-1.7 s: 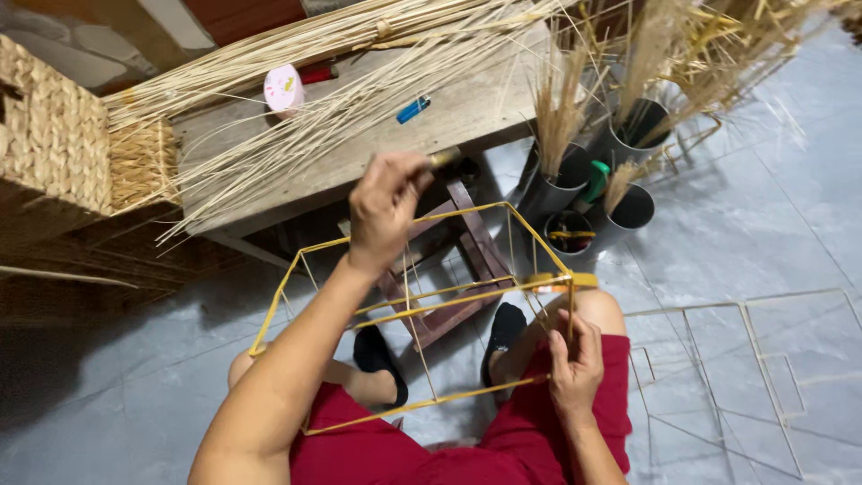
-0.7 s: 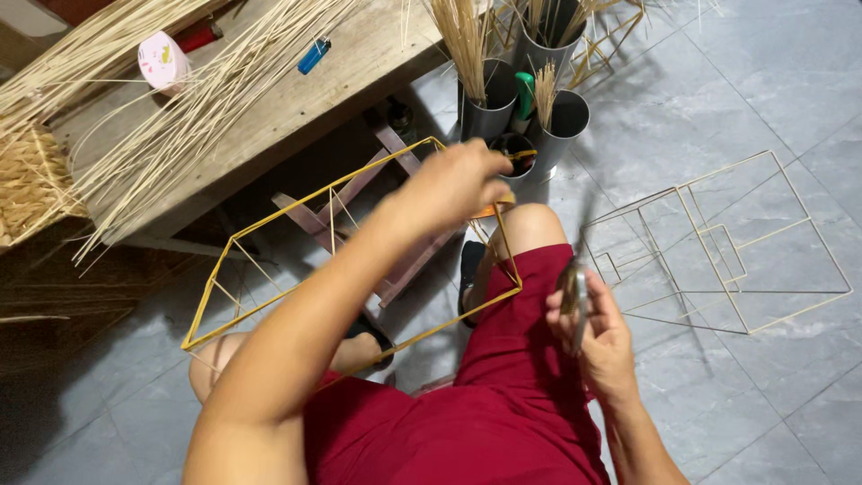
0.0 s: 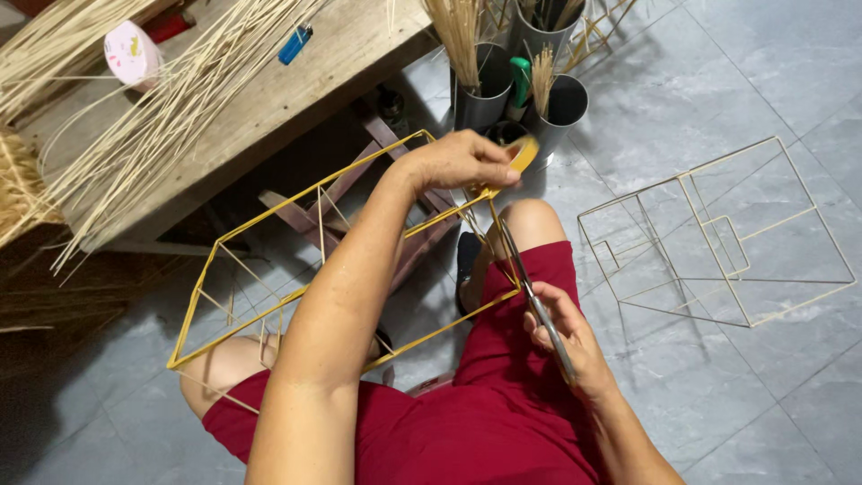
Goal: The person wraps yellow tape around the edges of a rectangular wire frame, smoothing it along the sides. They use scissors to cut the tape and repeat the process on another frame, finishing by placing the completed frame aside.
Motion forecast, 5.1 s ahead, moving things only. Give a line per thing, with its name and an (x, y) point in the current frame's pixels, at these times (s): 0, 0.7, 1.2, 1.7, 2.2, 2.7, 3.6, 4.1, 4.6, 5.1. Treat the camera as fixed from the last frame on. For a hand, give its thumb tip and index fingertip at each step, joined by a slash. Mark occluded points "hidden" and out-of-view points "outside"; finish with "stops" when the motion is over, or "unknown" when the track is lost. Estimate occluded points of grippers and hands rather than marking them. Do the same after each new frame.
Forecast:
yellow-taped rectangular wire frame: (343, 269) (337, 272) (335, 275) (340, 281) (348, 274) (310, 265) (323, 386) (375, 375) (359, 455) (363, 412)
roll of yellow tape: (509, 162) (549, 147) (521, 75) (338, 104) (89, 302) outside (110, 237) (179, 399) outside outside
large metal scissors: (531, 296) (536, 252) (532, 234) (471, 170) (490, 170) (375, 361) outside (502, 286) outside (603, 383)
left hand: (511, 182)/(506, 184) (511, 185)/(524, 160) (493, 125)/(496, 99) (370, 151)/(361, 134) (178, 333)/(152, 325) (3, 460)/outside (140, 257)/(135, 239) (242, 406)/(223, 389) outside outside
right hand: (535, 334)/(531, 289) (532, 285)/(535, 239) (523, 254)/(526, 224) (458, 190)/(478, 167) (461, 238)/(490, 181) (404, 352)/(381, 349) (463, 451)/(446, 469) (481, 307)/(475, 276) outside/(515, 482) (513, 401)/(541, 363)

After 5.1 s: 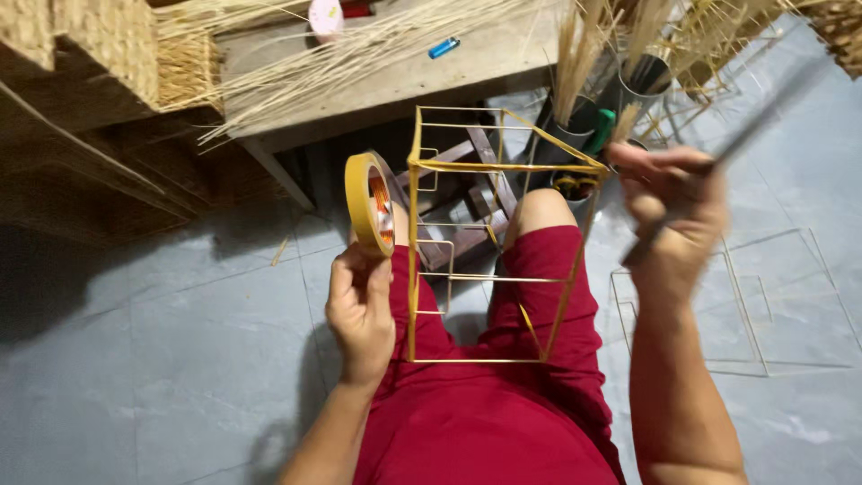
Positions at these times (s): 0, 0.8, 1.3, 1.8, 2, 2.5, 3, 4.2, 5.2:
yellow-taped rectangular wire frame: (488, 232) (489, 222) (492, 223) (487, 227) (490, 226) (491, 219) (489, 221) (485, 208) (491, 213)
roll of yellow tape: (370, 205) (512, 317) (511, 297) (633, 302) (623, 291) (592, 274) (608, 284) (633, 276) (649, 282)
large metal scissors: (714, 164) (613, 321) (607, 284) (723, 312) (704, 303) (662, 282) (679, 287) (750, 311) (613, 389)
left hand: (386, 265)/(381, 254) (434, 288)/(427, 275) (436, 281)/(442, 268) (451, 274)/(447, 267) (453, 272)/(445, 269) (486, 293)/(505, 262) (513, 291)/(531, 258) (607, 267)/(610, 265) (609, 270)/(621, 274)
right hand: (640, 187)/(666, 167) (557, 353)/(554, 300) (551, 309)/(551, 271) (663, 324)/(676, 277) (651, 314)/(666, 273) (614, 292)/(628, 258) (628, 297)/(642, 263) (665, 308)/(717, 291) (602, 417)/(576, 352)

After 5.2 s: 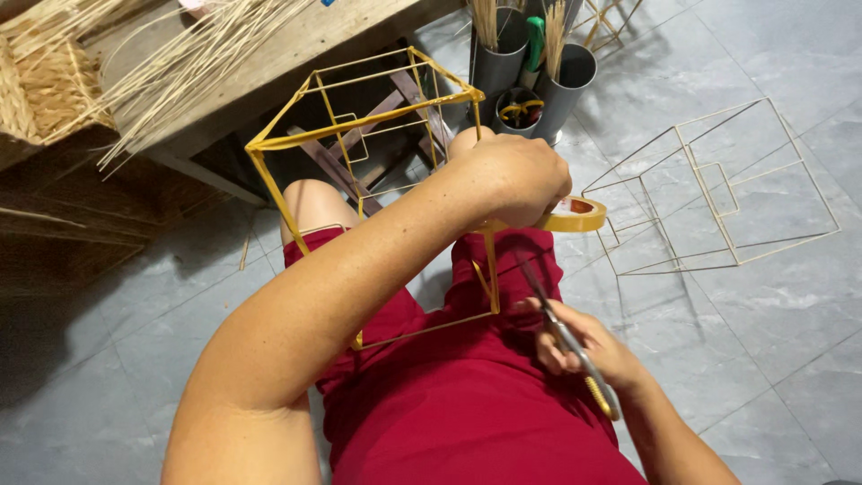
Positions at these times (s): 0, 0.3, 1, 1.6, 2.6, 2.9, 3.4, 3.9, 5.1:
yellow-taped rectangular wire frame: (381, 182) (373, 179) (388, 218) (333, 156) (302, 142) (295, 141) (324, 133) (339, 130) (340, 119)
roll of yellow tape: (571, 214) (567, 211) (362, 33) (124, 300) (387, 288) (349, 267) (361, 247) (526, 199) (522, 176)
large metal scissors: (563, 330) (535, 298) (535, 238) (491, 63) (482, 236) (448, 229) (450, 188) (625, 157) (585, 151)
left hand: (526, 212)/(542, 212) (517, 210)/(532, 212) (381, 122)/(352, 75) (184, 344)/(152, 330) (288, 303)/(273, 280) (249, 263)/(219, 248) (293, 263)/(284, 244) (303, 246)/(294, 236) (339, 229)/(341, 218)
right hand: (552, 362)/(526, 298) (532, 320)/(500, 276) (495, 242)/(510, 219) (439, 98)/(440, 55) (449, 310)/(422, 248) (400, 285)/(390, 225) (403, 248)/(396, 194) (555, 204)/(561, 135) (533, 179)/(548, 136)

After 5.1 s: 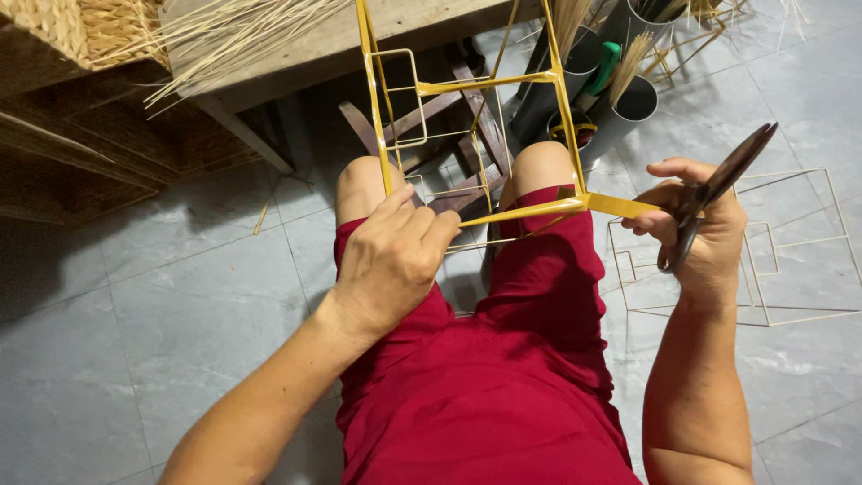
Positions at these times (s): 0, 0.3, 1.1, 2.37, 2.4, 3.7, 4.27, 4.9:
yellow-taped rectangular wire frame: (471, 115) (470, 115) (476, 113) (476, 104) (476, 104) (463, 115) (449, 138) (477, 135)
roll of yellow tape: (624, 206) (613, 213) (614, 219) (657, 185) (657, 185) (295, 219) (336, 187) (357, 198)
large metal scissors: (703, 195) (696, 201) (699, 209) (595, 276) (594, 276) (572, 212) (623, 24) (601, 85)
left hand: (444, 227)/(449, 216) (482, 238)/(460, 224) (608, 202)/(597, 183) (599, 202)/(622, 189) (599, 201)/(623, 189) (314, 251)/(301, 229) (365, 211)/(356, 198) (370, 217)/(377, 200)
right hand: (637, 212)/(662, 172) (633, 219)/(653, 177) (630, 228)/(660, 179) (574, 303)/(563, 266) (574, 298)/(563, 265) (531, 215)/(545, 195) (568, 11)/outside (567, 94)/(577, 65)

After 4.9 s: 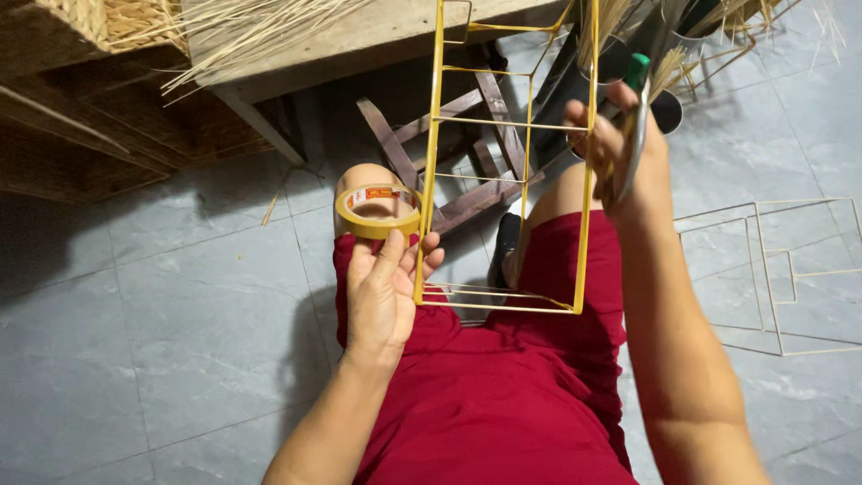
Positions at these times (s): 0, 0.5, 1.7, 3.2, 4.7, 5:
yellow-taped rectangular wire frame: (509, 155) (534, 147) (491, 88) (536, 112) (538, 118) (552, 109)
roll of yellow tape: (380, 210) (404, 168) (547, 273) (707, 229) (653, 220) (670, 221)
large metal scissors: (638, 108) (660, 225) (670, 238) (832, 234) (741, 213) (781, 224)
left hand: (392, 231)/(399, 212) (419, 179)/(424, 162) (460, 257)/(483, 230) (448, 186)/(456, 177) (606, 210)/(607, 195) (648, 198)/(632, 166)
right hand: (603, 116)/(613, 85) (602, 242)/(611, 214) (623, 281)/(604, 227) (742, 247)/(782, 194) (682, 222)/(695, 188) (708, 231)/(732, 194)

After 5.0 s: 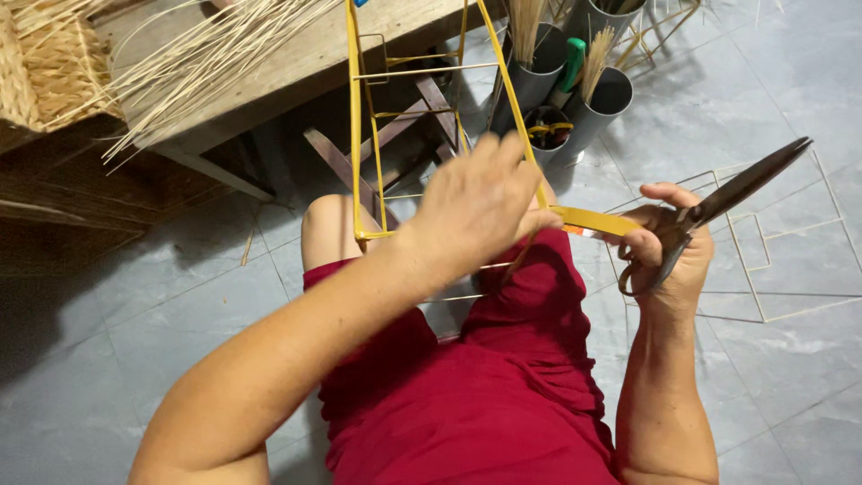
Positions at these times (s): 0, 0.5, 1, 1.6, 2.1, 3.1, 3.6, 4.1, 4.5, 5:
yellow-taped rectangular wire frame: (438, 141) (436, 143) (442, 143) (447, 156) (416, 162) (392, 236) (415, 230) (415, 230) (420, 218) (423, 215)
roll of yellow tape: (595, 225) (587, 194) (625, 206) (672, 35) (216, 132) (190, 310) (343, 406) (470, 336) (478, 290) (505, 282)
large metal scissors: (700, 216) (737, 228) (582, 314) (622, 253) (557, 217) (553, 201) (658, 270) (605, 342) (601, 284) (642, 250)
left hand: (551, 216)/(529, 186) (554, 209)/(572, 194) (568, 210)/(589, 199) (615, 87)/(634, 58) (267, 218)/(225, 182) (229, 366)/(213, 349) outside/(303, 463) (355, 312)/(341, 294) (365, 259)/(355, 251) (394, 266)/(377, 251)
right hand: (630, 232)/(652, 189) (638, 246)/(692, 218) (568, 350)/(556, 286) (581, 269)/(591, 246) (517, 206)/(533, 190) (497, 227)/(507, 188) (580, 264)/(599, 240) (541, 384)/(531, 321) (540, 323)/(539, 263) (601, 318)/(566, 226)

